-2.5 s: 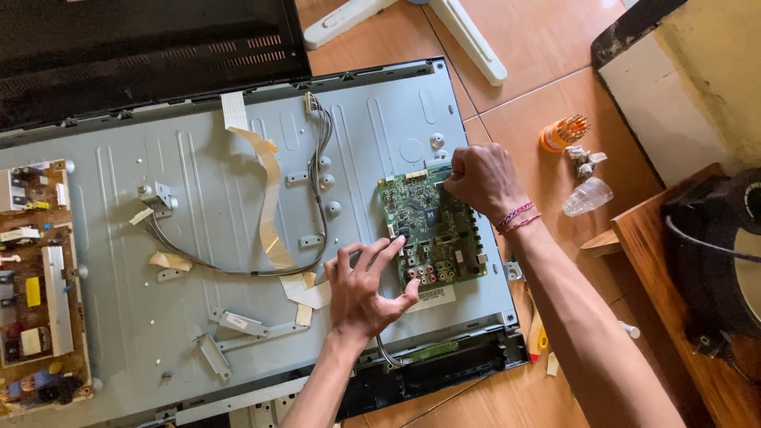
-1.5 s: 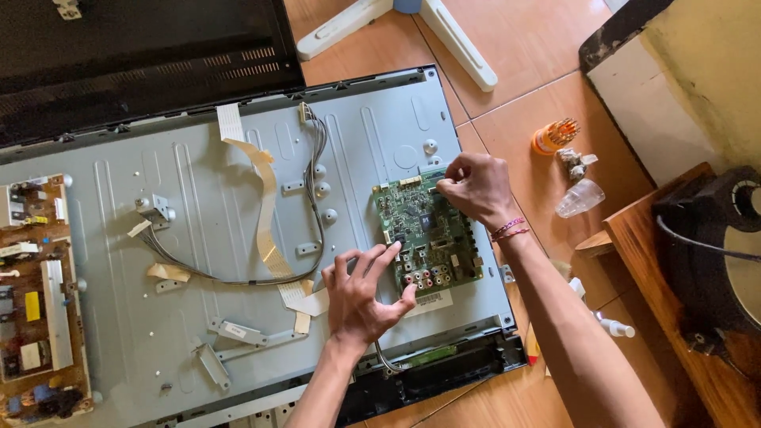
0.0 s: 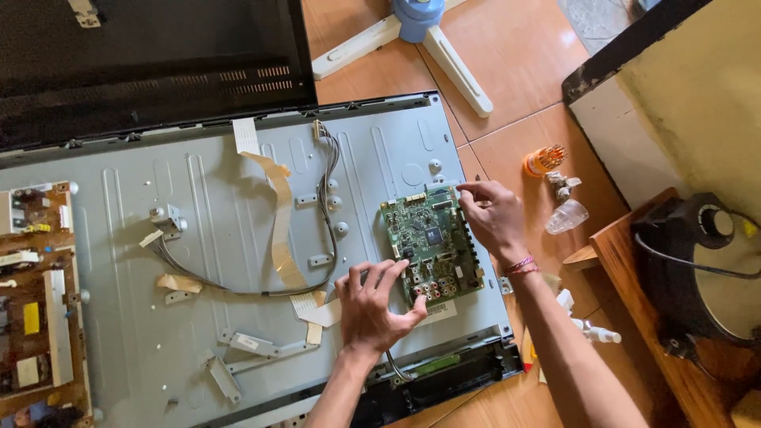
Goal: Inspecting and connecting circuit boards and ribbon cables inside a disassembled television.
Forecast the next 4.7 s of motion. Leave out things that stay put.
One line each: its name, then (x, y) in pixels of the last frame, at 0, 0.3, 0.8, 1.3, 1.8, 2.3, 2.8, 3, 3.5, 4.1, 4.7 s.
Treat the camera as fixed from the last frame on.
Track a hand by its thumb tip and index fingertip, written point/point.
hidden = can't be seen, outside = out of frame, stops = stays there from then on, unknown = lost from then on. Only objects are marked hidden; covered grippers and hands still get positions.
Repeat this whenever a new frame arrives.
green circuit board: (432, 244) (427, 256) (438, 265) stops
left hand: (422, 296)/(404, 260) (414, 304)/(399, 263) (300, 360)/(291, 336) outside outside outside outside outside outside outside outside
right hand: (465, 193)/(460, 186) (446, 251)/(444, 242) (353, 322)/(347, 305) outside outside outside outside outside outside outside outside

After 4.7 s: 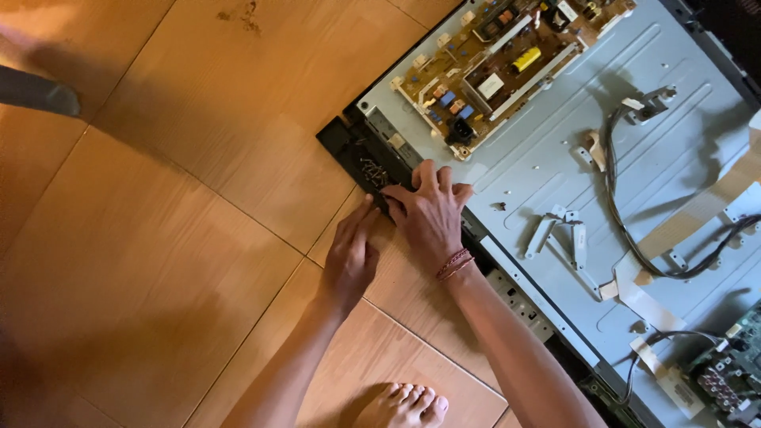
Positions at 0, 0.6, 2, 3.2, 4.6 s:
right hand: (389, 202)/(390, 196) (413, 190)/(407, 184) (416, 188)/(413, 182) (410, 202)/(406, 200) (466, 199)/(460, 183)

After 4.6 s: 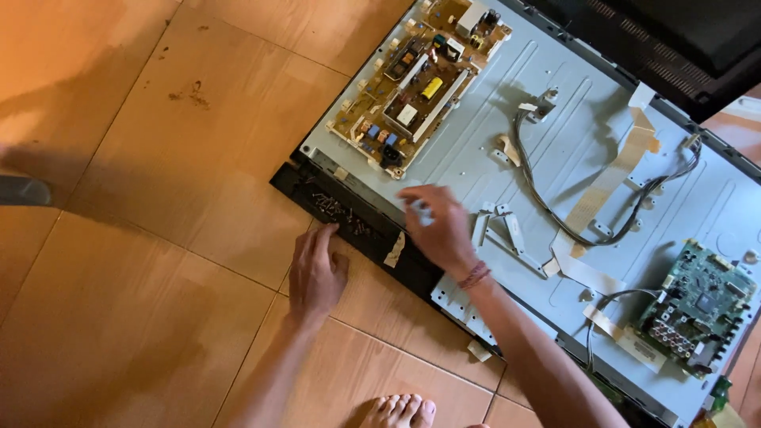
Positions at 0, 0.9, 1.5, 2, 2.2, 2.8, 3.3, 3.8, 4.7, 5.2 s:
short strip of beige masking tape: (395, 250) (395, 250) (395, 250) (395, 250) (390, 249) (389, 250) (389, 252) (432, 241) (535, 212) outside
left hand: (334, 258)/(339, 226) (335, 262)/(345, 236) (336, 260)/(346, 237) (336, 260)/(345, 239) (336, 259)/(345, 238) (336, 257)/(345, 238) (337, 259)/(345, 238) (337, 259)/(345, 239) (331, 258)/(337, 239) (439, 400)/(459, 417)
right hand: (407, 206)/(398, 193) (405, 227)/(399, 218) (376, 218)/(360, 216) (385, 232)/(374, 229) (397, 244)/(393, 242) (395, 256)/(394, 246) (394, 255)/(392, 247) (393, 255)/(393, 254) (546, 213)/(559, 213) outside

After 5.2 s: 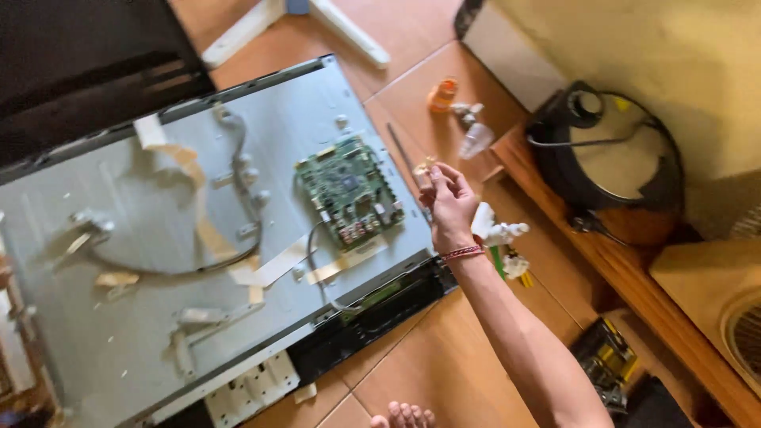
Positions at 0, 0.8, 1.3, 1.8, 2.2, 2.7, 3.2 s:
left hand: (386, 405)/(400, 402) outside outside outside outside outside outside
right hand: (428, 173)/(425, 169) (250, 245)/(236, 239) outside outside outside outside outside

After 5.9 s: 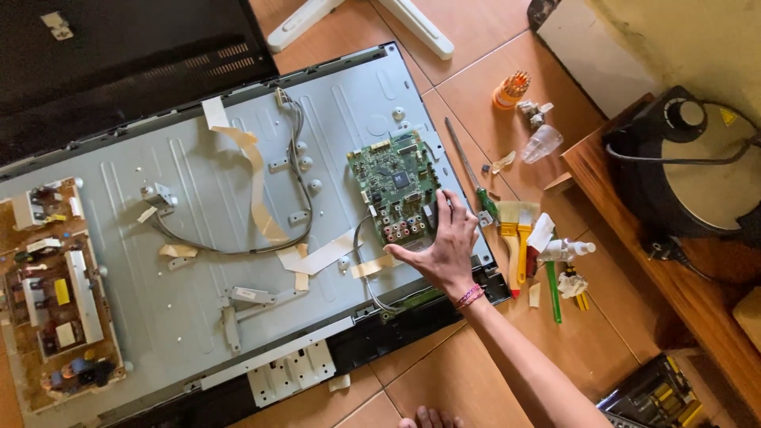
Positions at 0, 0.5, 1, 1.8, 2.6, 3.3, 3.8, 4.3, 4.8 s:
right hand: (387, 247)/(436, 188) (389, 248)/(437, 186) (387, 243)/(415, 187) (392, 233)/(390, 198) stops

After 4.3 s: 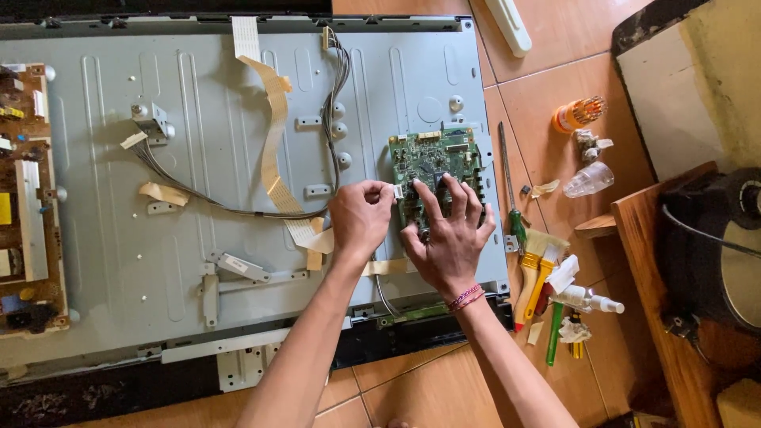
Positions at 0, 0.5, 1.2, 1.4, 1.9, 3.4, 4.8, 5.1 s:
left hand: (385, 189)/(392, 193) (387, 189)/(393, 190) (387, 188)/(393, 188) (389, 188)/(394, 188) (390, 193)/(390, 183) (388, 199)/(390, 189) (391, 198)/(392, 193) (391, 205)/(394, 187)

